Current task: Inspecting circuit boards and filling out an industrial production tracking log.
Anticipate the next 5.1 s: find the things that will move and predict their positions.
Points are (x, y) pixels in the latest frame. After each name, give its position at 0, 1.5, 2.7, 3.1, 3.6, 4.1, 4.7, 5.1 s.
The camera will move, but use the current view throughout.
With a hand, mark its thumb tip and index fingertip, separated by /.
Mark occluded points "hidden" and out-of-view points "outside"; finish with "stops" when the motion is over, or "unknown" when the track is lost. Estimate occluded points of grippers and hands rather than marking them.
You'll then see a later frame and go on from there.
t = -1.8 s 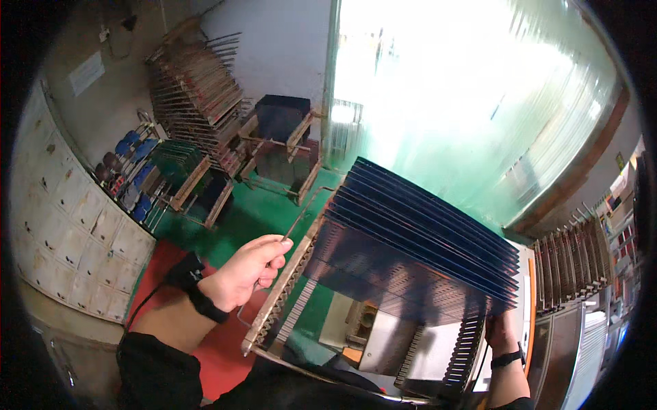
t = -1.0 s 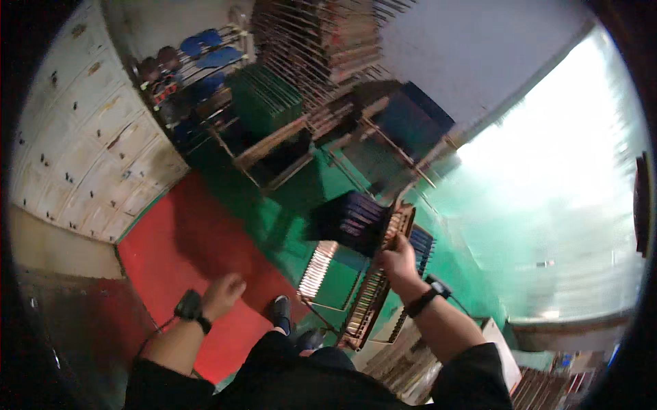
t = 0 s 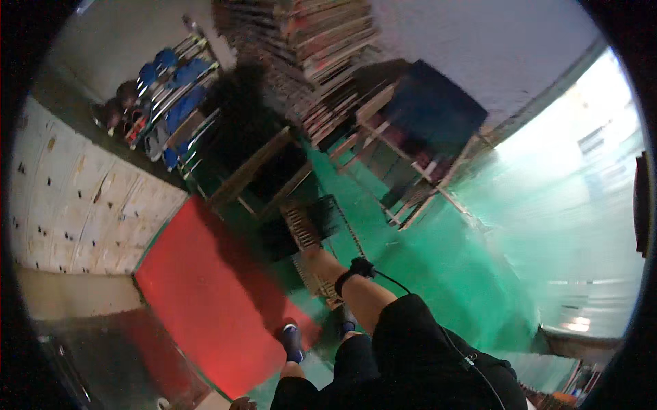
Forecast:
metal rack of blue circuit boards with long rods: (426, 128) (426, 128) (426, 128) (423, 123) (423, 111) (457, 229) outside outside
left hand: (248, 406)/(247, 399) (305, 336)/(315, 326) (231, 329)/(224, 323) (274, 360)/(267, 360) (264, 339)/(259, 337) (273, 229)/(283, 234) (484, 395)/(487, 386) outside
right hand: (305, 262)/(305, 258) outside (453, 238)/(456, 235) (445, 172)/(441, 170) (439, 157)/(437, 151) (515, 283)/(512, 270) outside outside

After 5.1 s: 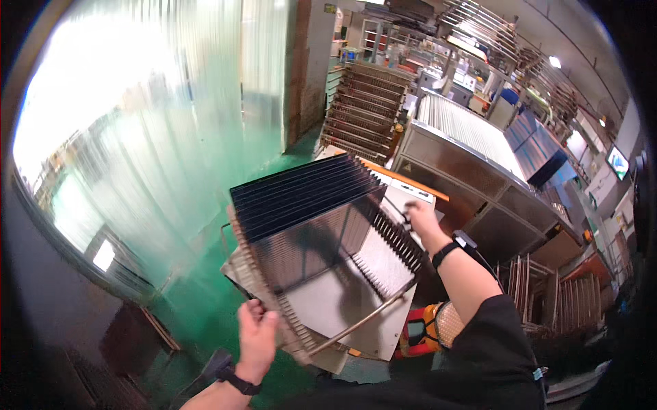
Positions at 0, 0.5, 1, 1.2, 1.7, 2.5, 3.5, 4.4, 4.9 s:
metal rack of dark blue circuit boards: outside outside outside (192, 403) outside (140, 409) (98, 338) (109, 323) (109, 323)
left hand: (271, 312)/(261, 302) outside outside outside outside outside (91, 376)/(98, 378) (197, 408)/(190, 406) (259, 398)/(254, 395)
right hand: (410, 209)/(403, 207) (152, 302)/(145, 297) outside (198, 399)/(196, 401) outside (110, 379)/(112, 381) (119, 299)/(120, 298) outside outside

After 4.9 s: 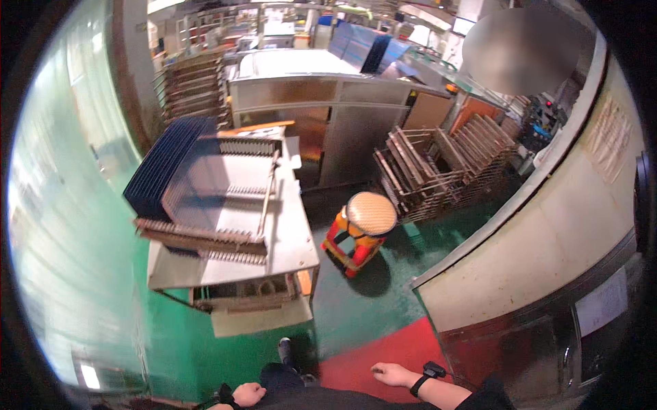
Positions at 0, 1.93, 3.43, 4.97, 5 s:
metal rack of blue circuit boards with long rods: (200, 195) (210, 190) (196, 189) (189, 181) (189, 181)
red and yellow stool with round woven seat: (362, 228) (357, 213) (323, 192) stops
stack of production forms in plastic sleeves: (295, 152) (295, 152) (293, 152) (266, 187) (263, 188)
left hand: (265, 389)/(261, 390) (273, 189)/(266, 189) (250, 165)/(237, 155) (261, 172)/(253, 167) (258, 173)/(249, 168)
right hand: (376, 374)/(374, 368) (364, 181)/(361, 184) (301, 152)/(300, 155) (272, 130)/(267, 128) (268, 129)/(263, 127)

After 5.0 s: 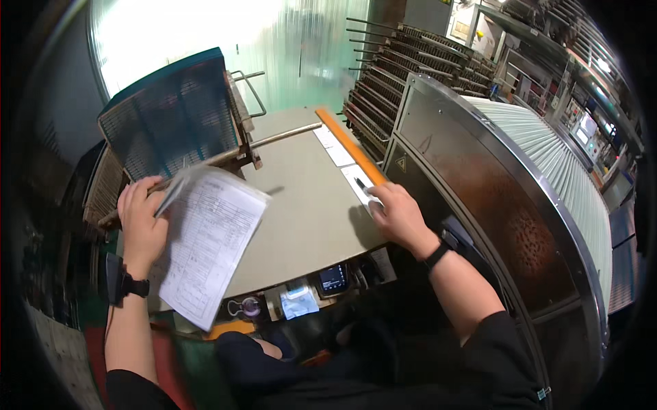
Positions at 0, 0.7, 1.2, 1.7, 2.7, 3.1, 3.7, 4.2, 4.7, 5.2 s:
stack of production forms in plastic sleeves: (207, 244) (195, 234) (251, 233) (289, 261) (290, 257) (286, 256) (286, 255) (291, 253) (289, 255) (287, 257)
black pen: (365, 191) (369, 196) (367, 190) (371, 186) (375, 160) (368, 164) stops
left hand: (157, 214)/(164, 197) (164, 199)/(161, 187) (179, 217)/(179, 198) (251, 233)/(248, 216) (248, 235)/(234, 206) (246, 234)/(238, 211) (246, 235)/(236, 211) (252, 234)/(242, 211) unknown
right hand: (372, 204)/(372, 192) (369, 190)/(365, 187) (370, 189)/(365, 181) (375, 184)/(376, 170) (357, 165)/(362, 169) (351, 169)/(356, 174) stops

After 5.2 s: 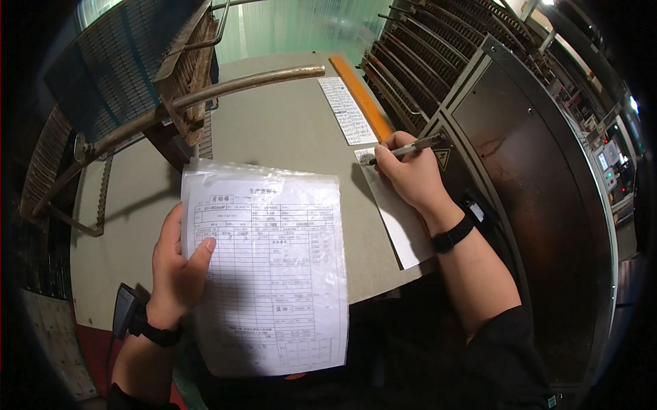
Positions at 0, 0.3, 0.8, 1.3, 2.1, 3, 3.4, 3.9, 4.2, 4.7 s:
right hand: (377, 152)/(382, 158) (379, 152)/(383, 157) (381, 151)/(385, 158) (383, 150)/(385, 157) (381, 151)/(385, 156) (390, 146)/(390, 152) (388, 146)/(390, 157) (381, 150)/(386, 158) (380, 153)/(387, 161) (379, 155)/(386, 161)

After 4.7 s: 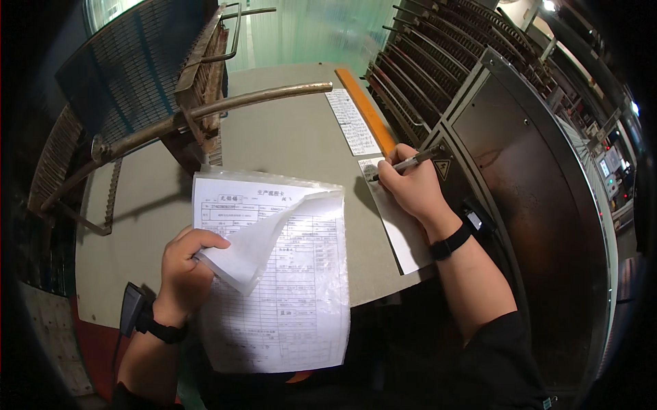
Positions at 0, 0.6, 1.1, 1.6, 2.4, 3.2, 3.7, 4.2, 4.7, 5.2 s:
left hand: (209, 253)/(222, 247) (209, 254)/(222, 247) (211, 252)/(223, 246) (212, 253)/(224, 246) (210, 253)/(224, 248) (204, 255)/(220, 260) stops

